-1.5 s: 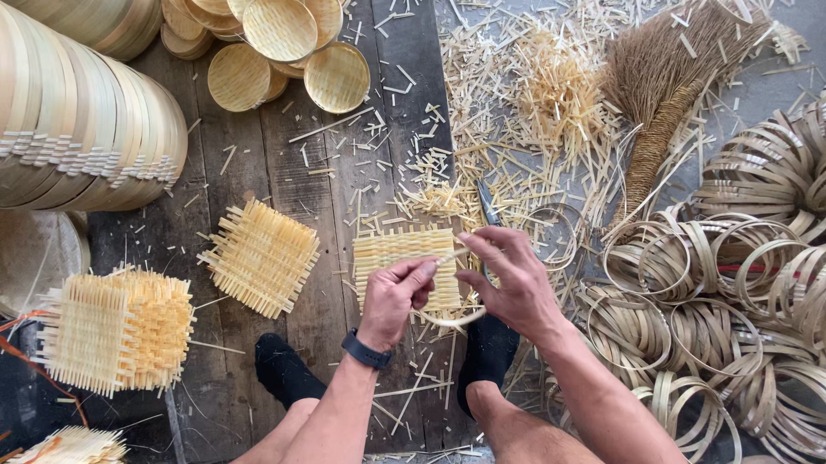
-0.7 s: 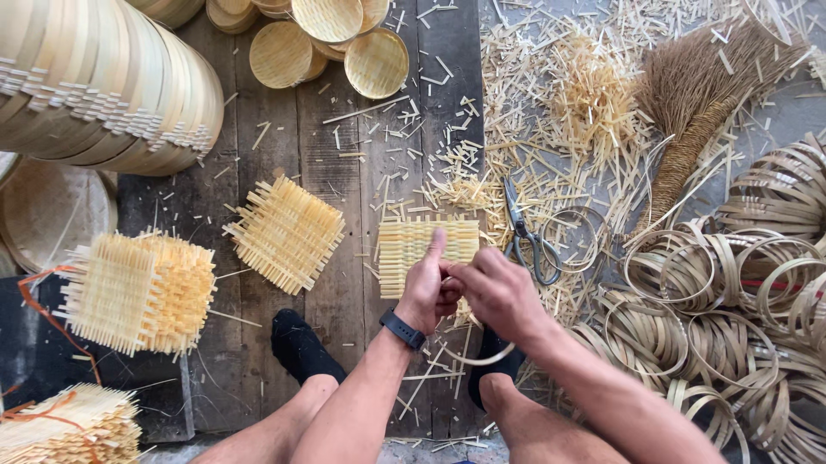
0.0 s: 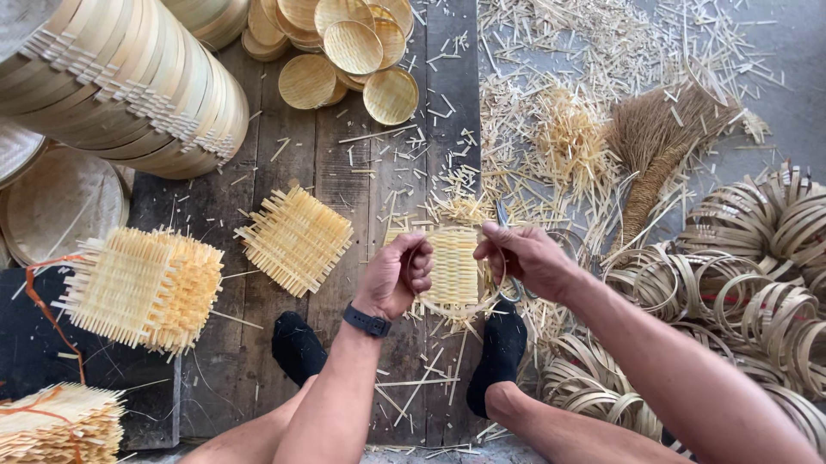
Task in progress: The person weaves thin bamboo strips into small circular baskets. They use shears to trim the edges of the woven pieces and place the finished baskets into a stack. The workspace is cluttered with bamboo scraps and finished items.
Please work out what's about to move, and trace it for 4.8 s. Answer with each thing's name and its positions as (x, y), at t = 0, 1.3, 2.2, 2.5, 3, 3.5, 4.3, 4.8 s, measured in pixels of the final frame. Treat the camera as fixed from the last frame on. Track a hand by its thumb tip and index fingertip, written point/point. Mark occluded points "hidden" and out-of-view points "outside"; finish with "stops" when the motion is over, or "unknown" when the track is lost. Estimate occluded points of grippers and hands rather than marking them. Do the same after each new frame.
thin bamboo hoop: (456, 278) (435, 272) (437, 274) (436, 272) (434, 272) (445, 269) (439, 270) (439, 256)
left hand: (418, 232)/(422, 249) (405, 264)/(400, 258) (405, 269)/(398, 265) (406, 269)/(400, 266) (405, 269)/(398, 264) (444, 237)/(444, 234) (435, 234)/(436, 242) (427, 275)/(438, 267)
right hand: (489, 225)/(480, 255) (464, 263)/(469, 259) (465, 262)/(470, 258) (464, 262)/(468, 258) (460, 258)/(464, 255) (440, 294)/(440, 303) (454, 245)/(464, 256) (538, 286)/(548, 295)

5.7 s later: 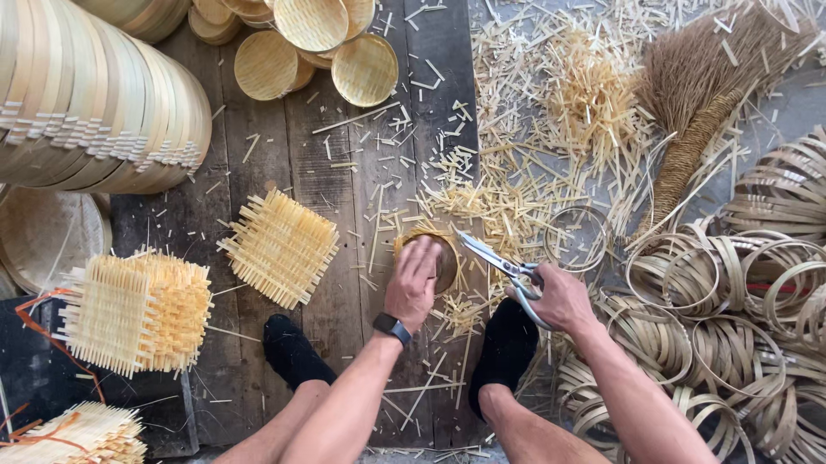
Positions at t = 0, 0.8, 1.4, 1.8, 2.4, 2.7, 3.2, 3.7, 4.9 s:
thin bamboo hoop: (427, 259) (436, 258) (441, 264) (436, 267) (435, 267) (436, 266) (431, 262) (435, 263) (439, 273)
woven bamboo piece: (426, 255) (434, 251) (439, 260) (434, 262) (434, 264) (435, 262) (430, 259) (434, 260) (438, 273)
metal shears: (508, 268) (488, 257) (496, 256) (499, 256) (487, 255) (498, 259) (495, 259) (496, 257) (487, 262)
round wooden mold with block handle: (431, 263) (436, 262) (445, 267) (441, 267) (444, 269) (441, 266) (442, 269) (440, 266) (450, 275)
left hand: (429, 278)/(436, 246) (441, 275)/(424, 247) (439, 280)/(440, 251) (454, 273)/(423, 251) (451, 281)/(443, 253) (459, 280)/(449, 256) (448, 280)/(437, 254) (453, 282)/(448, 256) (430, 287)/(457, 272)
right hand: (510, 290)/(536, 281) (512, 265)/(523, 254) (510, 269)/(536, 254) (514, 269)/(536, 259) (513, 269)/(529, 255) (514, 273)/(536, 256) (510, 274)/(535, 258) (510, 271)/(534, 255) (505, 274)/(527, 260)

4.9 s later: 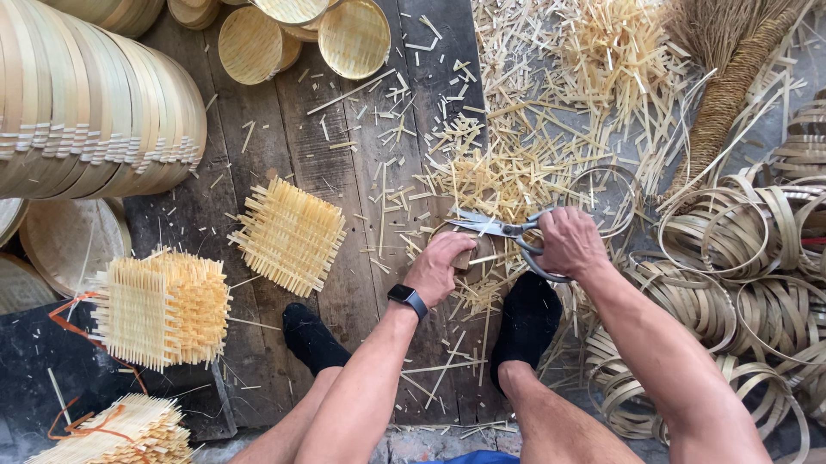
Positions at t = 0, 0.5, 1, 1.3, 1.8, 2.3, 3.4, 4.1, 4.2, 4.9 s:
thin bamboo hoop: (454, 246) (457, 244) (460, 253) (467, 255) (466, 263) (459, 269) (454, 265) hidden hidden hidden
woven bamboo piece: (454, 246) (456, 244) (458, 255) (465, 257) (465, 265) (459, 269) (454, 261) (386, 168) (317, 14) outside
metal shears: (507, 231) (504, 227) (538, 205) stops
round wooden mold with block handle: (460, 253) (460, 246) (469, 261) (469, 261) (469, 261) (460, 268) (459, 280) (483, 274) (481, 273) (434, 262)
left hand: (446, 262)/(473, 244) (461, 266)/(475, 245) (438, 227)/(424, 213) (448, 243)/(428, 224) (451, 251)/(448, 236) (421, 256)/(433, 255) (439, 281)/(432, 273) (329, 176)/(352, 177) (305, 148)/(341, 146) (343, 260)/(291, 227)
right hand: (527, 242)/(551, 225) (527, 242)/(552, 218) (531, 236)/(571, 223) (491, 240)/(495, 234) (486, 243)/(490, 240) (486, 264)/(488, 265) (465, 275)/(474, 273) (507, 265)/(500, 265) (503, 263)/(497, 265) (462, 261)/(455, 253)

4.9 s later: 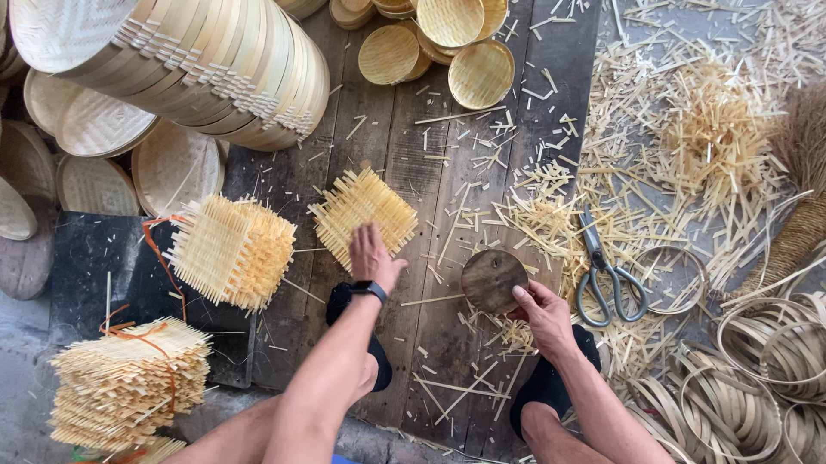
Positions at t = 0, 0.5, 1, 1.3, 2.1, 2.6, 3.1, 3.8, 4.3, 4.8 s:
woven bamboo piece: (365, 218) (363, 212) (342, 190) (413, 228) (501, 275) (511, 271) (526, 273) stops
square woven bamboo mat: hidden hidden hidden (402, 223) (434, 209) stops
thin bamboo hoop: (669, 280) (669, 280) (669, 280) (669, 280) (669, 280) (669, 280) (691, 269) (779, 311) (641, 416) (560, 426)
left hand: (401, 259)/(369, 214) (388, 256)/(371, 235) (336, 230)/(340, 232) (386, 241)/(386, 246) (455, 271)/(437, 254) (464, 271)/(457, 261) (449, 260)/(435, 248) (530, 278)/(529, 266) (590, 310)/(604, 315) (502, 261)/(539, 329)
right hand: (518, 290)/(511, 282) (525, 289)/(517, 291) (532, 286)/(522, 287) (534, 287)/(524, 287) (529, 287)/(532, 277) (576, 277)/(579, 273) (691, 277)/(724, 262) (752, 300)/(745, 307) (636, 365)/(658, 343) (514, 340)/(534, 320)

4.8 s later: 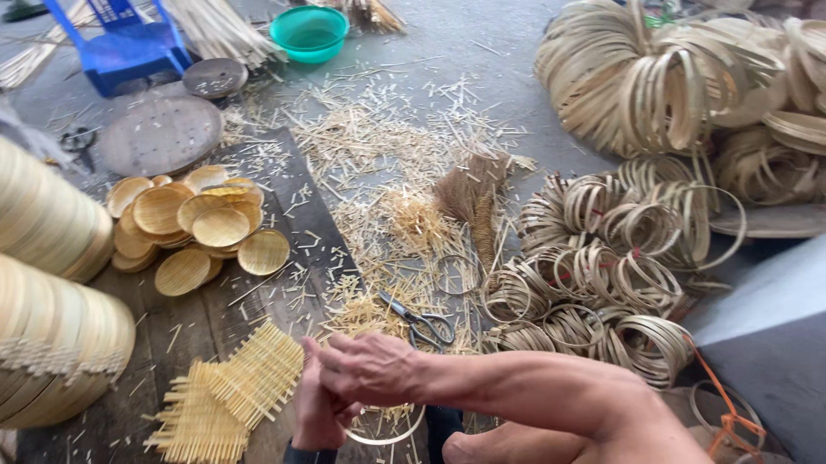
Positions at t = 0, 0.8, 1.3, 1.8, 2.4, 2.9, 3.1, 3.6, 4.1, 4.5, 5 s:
woven bamboo piece: (346, 362) (346, 362) (346, 362) (346, 362) (346, 362) (346, 362) (346, 362) (346, 362) (344, 349) (351, 345) (351, 360)
thin bamboo hoop: (383, 410) (342, 362) (340, 364) (350, 360) (358, 367) (361, 368) (361, 369) (360, 368) (358, 365) (359, 360) (351, 375)
left hand: (303, 342)/(348, 368) (297, 337)/(309, 350) (308, 339)/(306, 360) (320, 359)/(314, 355) (333, 376)/(327, 374) (336, 379)/(330, 377) (337, 380)/(330, 378) (335, 380)/(330, 376) (348, 341)/(347, 335) (345, 335)/(347, 335) (338, 345)/(342, 349)
right hand: (333, 383)/(338, 362) (358, 312)/(354, 333) (352, 318)/(371, 338) (369, 339)/(371, 337) (379, 348)/(381, 343) (382, 350)/(383, 344) (379, 352)/(383, 344) (380, 351)/(384, 342) (359, 390)/(361, 406) (360, 376)/(373, 393) (359, 341)/(375, 353)

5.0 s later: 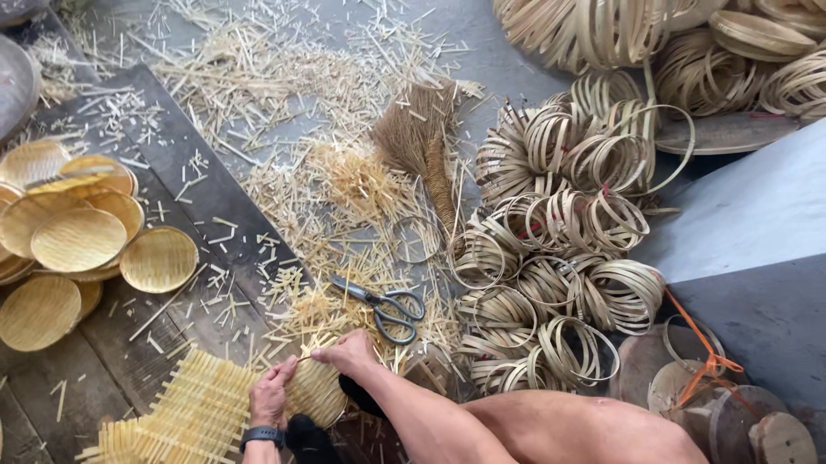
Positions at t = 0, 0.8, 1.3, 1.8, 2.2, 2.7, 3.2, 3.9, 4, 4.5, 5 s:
metal shears: (377, 302) (377, 302) (377, 302) (384, 307) (410, 334) (389, 341) (385, 330) stops
round wooden mold with block handle: hidden hidden hidden (328, 380) (311, 371) (326, 365) stops
woven bamboo piece: (315, 389) (318, 388) (292, 367) (323, 374) (310, 364) (322, 357) stops
thin bamboo hoop: (315, 392) (318, 391) (322, 385) (326, 379) (312, 368) (325, 363) stops
left hand: (289, 357)/(294, 358) (282, 372)/(283, 380) (291, 385)/(273, 377) (339, 400)/(319, 366) (326, 372)/(298, 358) (342, 364)/(312, 357) (338, 379)/(323, 353) (349, 371)/(325, 355) (347, 375)/(328, 356) (352, 374)/(336, 353) (335, 383)/(327, 352)
right hand: (316, 354)/(339, 362) (298, 354)/(320, 348) (386, 278)/(397, 273) (407, 331)/(409, 310) (410, 360)/(429, 349) (409, 343)/(421, 335) (411, 322)/(416, 314) (394, 337)/(402, 317) (406, 325)/(413, 315) (398, 325)/(410, 310) (403, 333)/(411, 313)

